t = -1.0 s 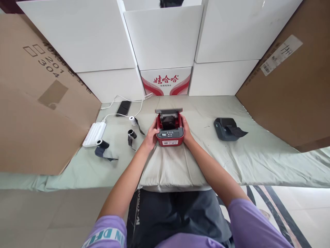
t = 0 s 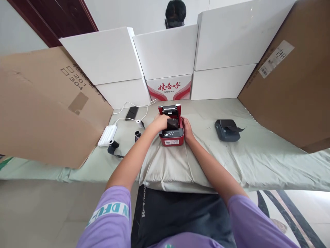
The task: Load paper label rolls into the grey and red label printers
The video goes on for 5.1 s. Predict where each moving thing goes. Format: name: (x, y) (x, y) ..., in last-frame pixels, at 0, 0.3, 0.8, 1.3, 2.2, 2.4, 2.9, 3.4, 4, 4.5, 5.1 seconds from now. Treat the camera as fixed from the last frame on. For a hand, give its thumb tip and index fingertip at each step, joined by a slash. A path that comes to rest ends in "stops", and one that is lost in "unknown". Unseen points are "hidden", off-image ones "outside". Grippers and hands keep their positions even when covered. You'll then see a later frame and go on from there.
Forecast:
slim black label roll with white core: (172, 123) (172, 124) (149, 124) (139, 130) (127, 137) stops
thick black label roll: (113, 145) (113, 145) (113, 145) (112, 143) (109, 139) (111, 126) (171, 124) (169, 125) (170, 128) hidden hidden
left hand: (172, 125)/(171, 127) (172, 126)/(171, 127) (152, 123)/(150, 117) unknown
right hand: (185, 118)/(180, 117) (185, 118)/(180, 117) (185, 118)/(180, 117) (184, 117)/(179, 118) (183, 117)/(179, 118) (183, 117)/(179, 118) (183, 117)/(179, 118) (182, 117)/(179, 118) (182, 117)/(179, 118) (182, 117)/(178, 119) (178, 136)/(179, 124)

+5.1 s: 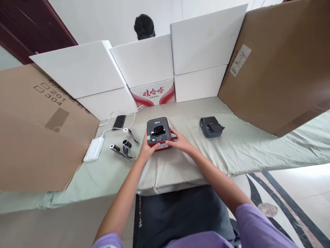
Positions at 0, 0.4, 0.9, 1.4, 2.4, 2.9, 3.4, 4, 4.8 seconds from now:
red label printer with grey lid: (159, 133) (182, 107) (199, 105) stops
small grey label printer: (210, 127) (210, 127) (210, 127) (205, 127) (163, 136) (165, 135) (164, 133) (165, 135) (166, 132)
slim black label roll with white core: hidden hidden hidden hidden hidden hidden (164, 131) (165, 131) (154, 113)
left hand: (160, 142)/(149, 127) (188, 115)/(173, 100) (204, 108)/(192, 98) (204, 141)/(199, 119) (167, 148)/(159, 132) (167, 147)/(159, 129) (166, 147)/(159, 128) (166, 146)/(160, 128) (169, 145)/(161, 129)
right hand: (165, 140)/(165, 128) (187, 116)/(185, 103) (206, 109)/(204, 100) (211, 114)/(207, 116) (169, 123)/(166, 123) (173, 123)/(170, 123) (164, 125)/(163, 126) (163, 133)/(163, 130) (151, 115)/(151, 110)

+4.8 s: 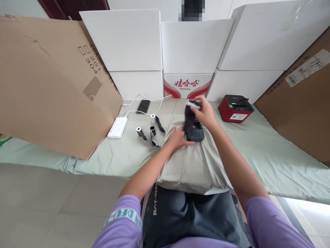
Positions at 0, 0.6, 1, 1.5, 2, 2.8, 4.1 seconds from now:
slim black label roll with white core: (140, 132) (140, 132) (140, 132) (154, 124) (203, 115) (194, 123) hidden
slim black label roll with white core: (194, 105) (134, 111) (135, 118) (138, 119) stops
left hand: (194, 143)/(188, 124) (187, 138)/(186, 125) (187, 138)/(186, 125) (190, 140)/(187, 125) (192, 143)/(187, 124) (191, 143)/(186, 124) (187, 142)/(190, 125)
right hand: (190, 107)/(190, 102) (138, 115)/(132, 114) (134, 122)/(131, 119) (155, 127)/(153, 119) (201, 120)/(204, 112) (194, 127)/(190, 122) (197, 127)/(192, 119)

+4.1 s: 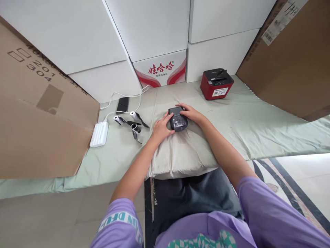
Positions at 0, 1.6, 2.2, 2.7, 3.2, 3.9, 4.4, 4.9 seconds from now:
red label printer with grey lid: (217, 84) (217, 84) (215, 83) (189, 92) (168, 120) (171, 122) stops
small grey label printer: (177, 119) (230, 110) stops
left hand: (174, 131)/(173, 113) (175, 131)/(172, 117) (173, 130)/(170, 118) (168, 117)/(162, 108) (153, 112)/(162, 111) (161, 125)/(156, 106) (162, 128)/(157, 106) (164, 117)/(167, 115)
right hand: (180, 114)/(174, 106) (227, 120)/(242, 100) (203, 88)/(230, 73) (181, 101)/(202, 78) (158, 131)/(174, 110) unknown

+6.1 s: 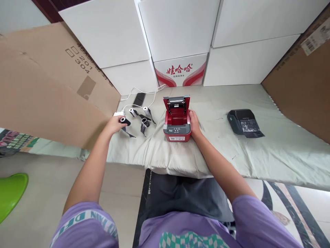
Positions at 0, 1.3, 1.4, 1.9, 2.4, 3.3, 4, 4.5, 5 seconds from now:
red label printer with grey lid: (177, 123) (177, 123) (177, 123) (179, 124) (178, 124) (182, 120) (233, 90) stops
small grey label printer: (243, 122) (243, 122) (243, 122) (243, 122) (243, 122) (243, 122) (243, 122) (246, 125) (190, 119)
slim black label roll with white core: (133, 112) (175, 120) (176, 120) (178, 123) hidden hidden hidden hidden hidden
left hand: (129, 125)/(127, 120) (178, 120)/(181, 117) (178, 121)/(183, 118) (185, 109)/(188, 100) (186, 121)/(184, 119) (183, 135)/(172, 115) (238, 100)/(223, 84) (236, 131)/(228, 111) (187, 131)/(184, 110)
right hand: (190, 110)/(186, 110) (190, 109)/(185, 111) (190, 109)/(185, 111) (190, 110)/(185, 111) (193, 109)/(185, 111) (183, 136)/(187, 116) (242, 96)/(240, 86) (257, 106)/(248, 109) (202, 103)/(193, 104)

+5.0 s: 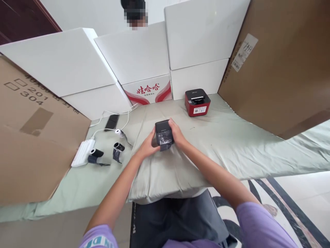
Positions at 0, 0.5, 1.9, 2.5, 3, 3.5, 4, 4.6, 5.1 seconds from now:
small grey label printer: (163, 134) (156, 139) (156, 138) (156, 139) (157, 138) (156, 135) (158, 135) (161, 134) (162, 136)
slim black label roll with white core: hidden hidden hidden hidden hidden (155, 132) (157, 132) (159, 130) (153, 119)
left hand: (164, 147)/(158, 126) (154, 151)/(152, 131) (148, 137)/(150, 132) (148, 138)/(150, 131) (147, 137)/(150, 131) (148, 137)/(150, 132) stops
right hand: (169, 119)/(165, 119) (158, 127)/(161, 123) (160, 125)/(158, 126) (160, 125)/(158, 125) (166, 124)/(163, 126) (159, 127)/(156, 127) (156, 133)/(159, 131) (164, 132)/(161, 127) (152, 122)/(155, 116)

